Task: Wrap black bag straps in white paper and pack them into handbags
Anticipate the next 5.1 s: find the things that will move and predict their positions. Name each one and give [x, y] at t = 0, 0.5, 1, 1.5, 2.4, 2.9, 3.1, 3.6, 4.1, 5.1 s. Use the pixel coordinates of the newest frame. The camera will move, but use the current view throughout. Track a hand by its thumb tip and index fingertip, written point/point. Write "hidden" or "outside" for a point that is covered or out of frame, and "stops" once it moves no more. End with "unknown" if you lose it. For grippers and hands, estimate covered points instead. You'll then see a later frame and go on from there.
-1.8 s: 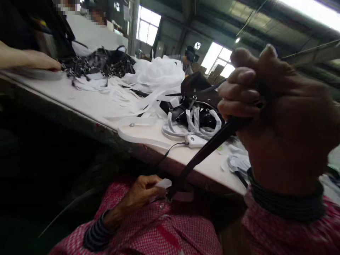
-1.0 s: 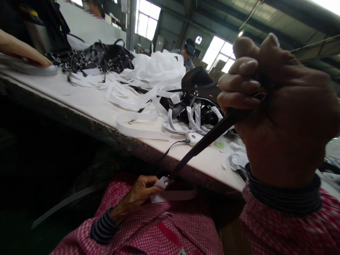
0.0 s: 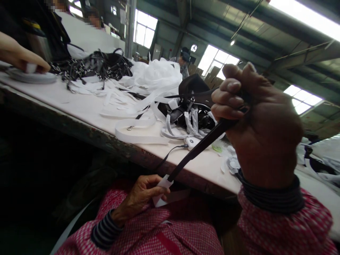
black bag strap with metal clasps: [207, 140] [219, 148] [227, 155] [227, 156] [226, 150] [232, 152] [230, 154] [227, 152] [227, 147] [226, 145]
long white paper sleeve: [162, 191] [173, 188] [183, 189] [185, 192] [191, 194] [196, 193] [189, 191] [183, 190] [186, 174] [184, 177]
left hand: [168, 189]/[168, 191] [185, 183]/[187, 181] [202, 198]/[195, 192] [205, 194]/[200, 187] [223, 192]/[218, 184] [216, 202]/[219, 194] [211, 194]/[215, 179] [215, 186]/[212, 171] [198, 191]/[194, 178] [186, 186]/[181, 203]
right hand: [239, 69]/[239, 68] [257, 83]/[260, 81] [253, 101]/[260, 101] [260, 103]/[261, 103] [234, 125]/[223, 129] [230, 148]/[219, 155] [228, 151]/[220, 158] [220, 158]/[211, 163] [225, 142]/[212, 150] [223, 149]/[217, 155]

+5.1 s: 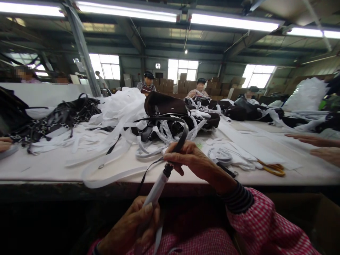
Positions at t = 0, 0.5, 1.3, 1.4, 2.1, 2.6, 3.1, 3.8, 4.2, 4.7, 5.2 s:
black bag strap with metal clasps: [177, 148] [179, 147] [181, 146] [181, 146] [179, 157] [175, 144] [146, 84] outside hidden hidden hidden
long white paper sleeve: [154, 195] [153, 197] [155, 186] [155, 186] [157, 201] [155, 183] [112, 154] outside hidden hidden hidden
left hand: [153, 205]/[157, 224] [153, 209]/[156, 225] [162, 191]/[157, 202] [162, 192]/[157, 201] [162, 208]/[163, 220] [161, 184]/[166, 191] [115, 122]/[135, 139] unknown
right hand: [165, 156]/[168, 162] [167, 153]/[170, 159] [166, 150]/[169, 155] [166, 151]/[169, 156] [165, 174]/[164, 176] [167, 136]/[158, 151] [155, 24]/[135, 52] unknown

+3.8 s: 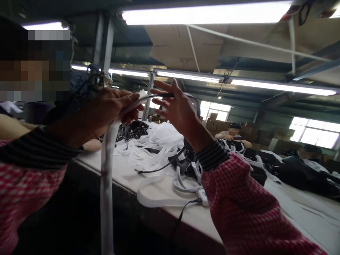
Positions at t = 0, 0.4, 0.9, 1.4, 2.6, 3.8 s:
black bag strap with metal clasps: [162, 96] [147, 100] [141, 82] [154, 98] [153, 116] [164, 115]
long white paper sleeve: [108, 159] [78, 170] [76, 182] [85, 174] [81, 177] [132, 158]
left hand: [140, 97]/[141, 111] [128, 103]/[127, 113] [120, 91]/[127, 104] [134, 99]/[127, 113] [129, 121]/[124, 134] [160, 116]/[158, 131]
right hand: [173, 76]/[155, 82] [125, 83]/[112, 96] [109, 62]/[101, 94] [119, 78]/[119, 103] [171, 99]/[159, 107] [169, 96]/[149, 112]

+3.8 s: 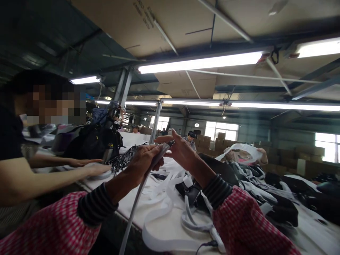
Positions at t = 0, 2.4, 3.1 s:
black bag strap with metal clasps: [170, 144] [162, 192] [150, 223]
long white paper sleeve: [142, 184] [163, 207] [150, 226]
left hand: [166, 145]/[165, 158] [169, 181]/[169, 180] [138, 228]/outside
right hand: [173, 128]/[158, 141] [163, 227]/[145, 238] [154, 224]/[154, 222]

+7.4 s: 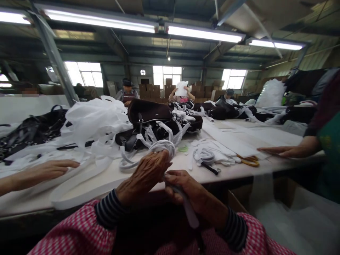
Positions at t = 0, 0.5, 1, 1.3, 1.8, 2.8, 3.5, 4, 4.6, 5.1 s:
black bag strap with metal clasps: [164, 152] [172, 166] [174, 166] [174, 166] [175, 172] [175, 168] [176, 169] [159, 163] [153, 163] [154, 161]
long white paper sleeve: [164, 151] [172, 166] [174, 166] [174, 166] [175, 172] [175, 168] [176, 169] [159, 163] [153, 164] [154, 163]
left hand: [167, 162]/[165, 163] [175, 179]/[174, 173] [168, 172]/[178, 173] [170, 175]/[178, 174] [168, 178]/[173, 177] [176, 178]/[179, 172] [176, 177]/[177, 177] [156, 155]/[158, 161] [148, 160]/[149, 157] [151, 160]/[150, 157]
right hand: [164, 176]/[161, 182] [182, 175]/[185, 171] [179, 176]/[179, 171] [177, 177]/[179, 174] [181, 182]/[173, 168] [182, 177]/[178, 172] [184, 168]/[181, 162] [187, 153]/[187, 155] [190, 137]/[192, 138] [195, 126]/[198, 127]

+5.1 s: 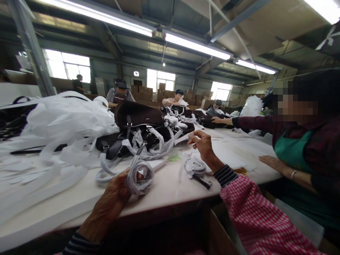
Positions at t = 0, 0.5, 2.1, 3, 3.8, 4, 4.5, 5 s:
black bag strap with metal clasps: [140, 174] [140, 171] hidden [155, 168] [163, 177] [165, 182] [166, 184] [168, 189]
long white paper sleeve: [140, 177] [140, 173] hidden [149, 180] [155, 186] [155, 186] [158, 183] [160, 185]
short serrated white paper tie: [184, 157] [181, 155] [179, 212] [158, 219] [181, 212] [181, 210] [180, 207] [173, 197]
left hand: [136, 173]/[137, 168] [130, 171]/[134, 163] unknown
right hand: [188, 135]/[191, 137] [186, 143]/[189, 144] [171, 203]/[171, 209] [156, 197]/[162, 196] [157, 193]/[159, 192] [158, 187]/[161, 187] [162, 194]/[166, 186] [178, 190]/[181, 193]

